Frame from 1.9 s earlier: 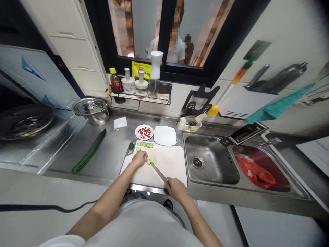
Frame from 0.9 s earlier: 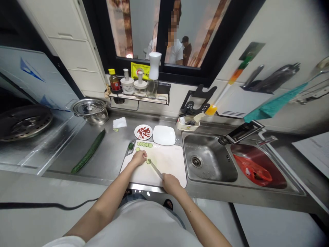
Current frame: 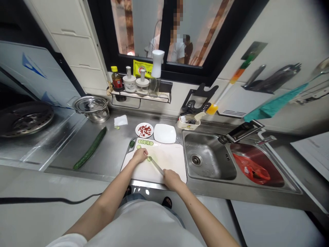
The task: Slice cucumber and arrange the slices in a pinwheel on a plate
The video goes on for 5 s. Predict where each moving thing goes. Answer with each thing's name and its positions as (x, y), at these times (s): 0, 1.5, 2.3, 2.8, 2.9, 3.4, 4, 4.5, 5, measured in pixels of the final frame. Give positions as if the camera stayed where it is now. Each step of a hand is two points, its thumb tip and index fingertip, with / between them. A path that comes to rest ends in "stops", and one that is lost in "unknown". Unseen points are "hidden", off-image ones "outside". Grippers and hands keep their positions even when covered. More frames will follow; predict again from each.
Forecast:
kitchen knife with black handle: (160, 170) (167, 165) stops
cucumber slice: (150, 158) (150, 159) (150, 158) (150, 158) (150, 158) (145, 153) (139, 148) hidden hidden
left hand: (147, 157)/(147, 154) (146, 156)/(147, 155) (149, 158)/(148, 157) (150, 157)/(149, 157) (150, 157)/(149, 157) (146, 155)/(148, 154) (137, 147)/(138, 148) (148, 148)/(148, 144) (151, 144)/(151, 142)
right hand: (167, 175)/(164, 176) (172, 173)/(171, 172) (171, 174)/(169, 167) (170, 173)/(168, 166) (170, 173)/(168, 166) (170, 172)/(169, 164) (169, 171)/(169, 162) (170, 171)/(170, 172) (170, 172)/(170, 172)

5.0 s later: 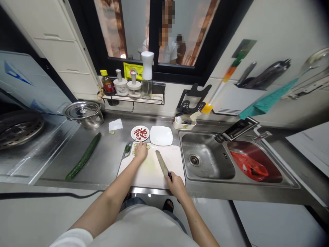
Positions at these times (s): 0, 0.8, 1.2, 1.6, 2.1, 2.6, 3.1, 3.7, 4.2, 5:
kitchen knife with black handle: (164, 167) (164, 167) (164, 168) (162, 175) (161, 177) (162, 174) (161, 173) stops
cucumber slice: (148, 147) (146, 157) (146, 162) stops
left hand: (147, 147)/(147, 145) (145, 155)/(148, 156) (146, 154)/(148, 155) (144, 159)/(145, 158) stops
right hand: (168, 175)/(168, 175) (168, 175)/(168, 176) (168, 175)/(169, 179) (168, 184)/(170, 187) (167, 185)/(170, 188) (169, 183)/(171, 184) (168, 181)/(170, 182) (167, 181)/(169, 182) (166, 179)/(168, 180) (167, 178)/(168, 178)

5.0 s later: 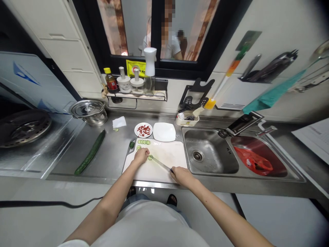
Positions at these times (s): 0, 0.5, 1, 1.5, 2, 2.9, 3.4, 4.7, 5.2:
cucumber slice: (150, 158) (150, 158) (151, 158) (151, 158) (151, 158) (139, 151) hidden hidden (138, 150)
cucumber slice: (148, 142) (148, 142) (148, 142) (148, 142) (148, 142) (148, 142) (148, 142) (148, 143) (151, 160)
left hand: (146, 154)/(148, 154) (147, 154)/(148, 154) (147, 154)/(149, 154) (148, 154)/(149, 154) (150, 157)/(150, 156) (136, 150)/(137, 150) (142, 147)/(142, 145) (149, 146)/(148, 144) (151, 158)/(153, 158)
right hand: (172, 173)/(173, 173) (174, 173)/(175, 174) (178, 177)/(179, 178) (171, 174)/(172, 178) (170, 171)/(172, 175) stops

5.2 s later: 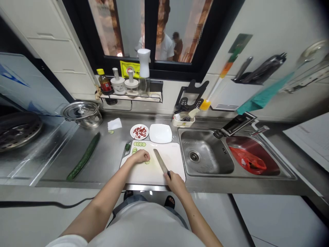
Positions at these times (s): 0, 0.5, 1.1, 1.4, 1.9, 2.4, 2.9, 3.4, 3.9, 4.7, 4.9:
kitchen knife with black handle: (162, 165) (159, 174) (159, 174) (159, 173) (159, 173) (159, 175) (158, 174) (160, 172) (160, 168) (165, 170) (165, 169)
right hand: (166, 173)/(168, 176) (166, 183)/(168, 185) (166, 182)/(168, 184) (165, 181)/(167, 183) (166, 182)/(168, 183) (165, 183)/(166, 185) (165, 183)/(166, 185) (167, 179)/(168, 180) (169, 175)/(171, 175) (171, 178)/(172, 181) (170, 177)/(171, 181)

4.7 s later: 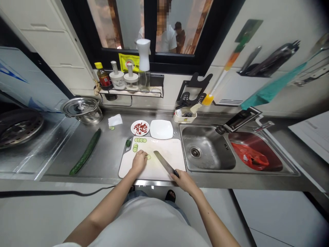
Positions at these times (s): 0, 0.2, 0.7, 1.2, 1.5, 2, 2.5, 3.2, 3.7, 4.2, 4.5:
cucumber slice: (149, 157) (149, 157) (145, 156) (135, 153) (135, 152) (135, 151) hidden hidden hidden hidden hidden
cucumber slice: (144, 141) (144, 141) (144, 141) (144, 141) (144, 141) (144, 141) (144, 141) (147, 143) (148, 154) stops
left hand: (145, 157)/(148, 156) (146, 157)/(147, 157) (142, 156)/(144, 154) (131, 152)/(133, 150) (131, 152)/(132, 150) (131, 151)/(133, 150) (142, 143)/(143, 139) (145, 143)/(145, 142) (150, 150)/(151, 151) (146, 151)/(147, 150) (146, 151)/(147, 150)

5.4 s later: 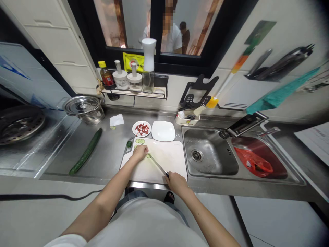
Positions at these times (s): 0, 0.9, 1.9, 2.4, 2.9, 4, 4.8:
kitchen knife with black handle: (160, 168) (161, 169) (162, 166) (165, 171) stops
cucumber slice: (149, 156) (149, 156) (149, 155) (149, 155) (149, 156) (136, 155) (136, 153)
left hand: (147, 153)/(147, 152) (146, 154)/(147, 151) (146, 153)/(147, 151) (148, 154)/(148, 154) (147, 155)/(148, 155) (132, 154)/(133, 150) (137, 151)/(134, 148)
right hand: (166, 176)/(168, 178) (166, 177)/(169, 179) (168, 173)/(170, 174) (172, 180)/(174, 181) (171, 181)/(173, 186) (171, 180)/(173, 185) (170, 179)/(171, 183)

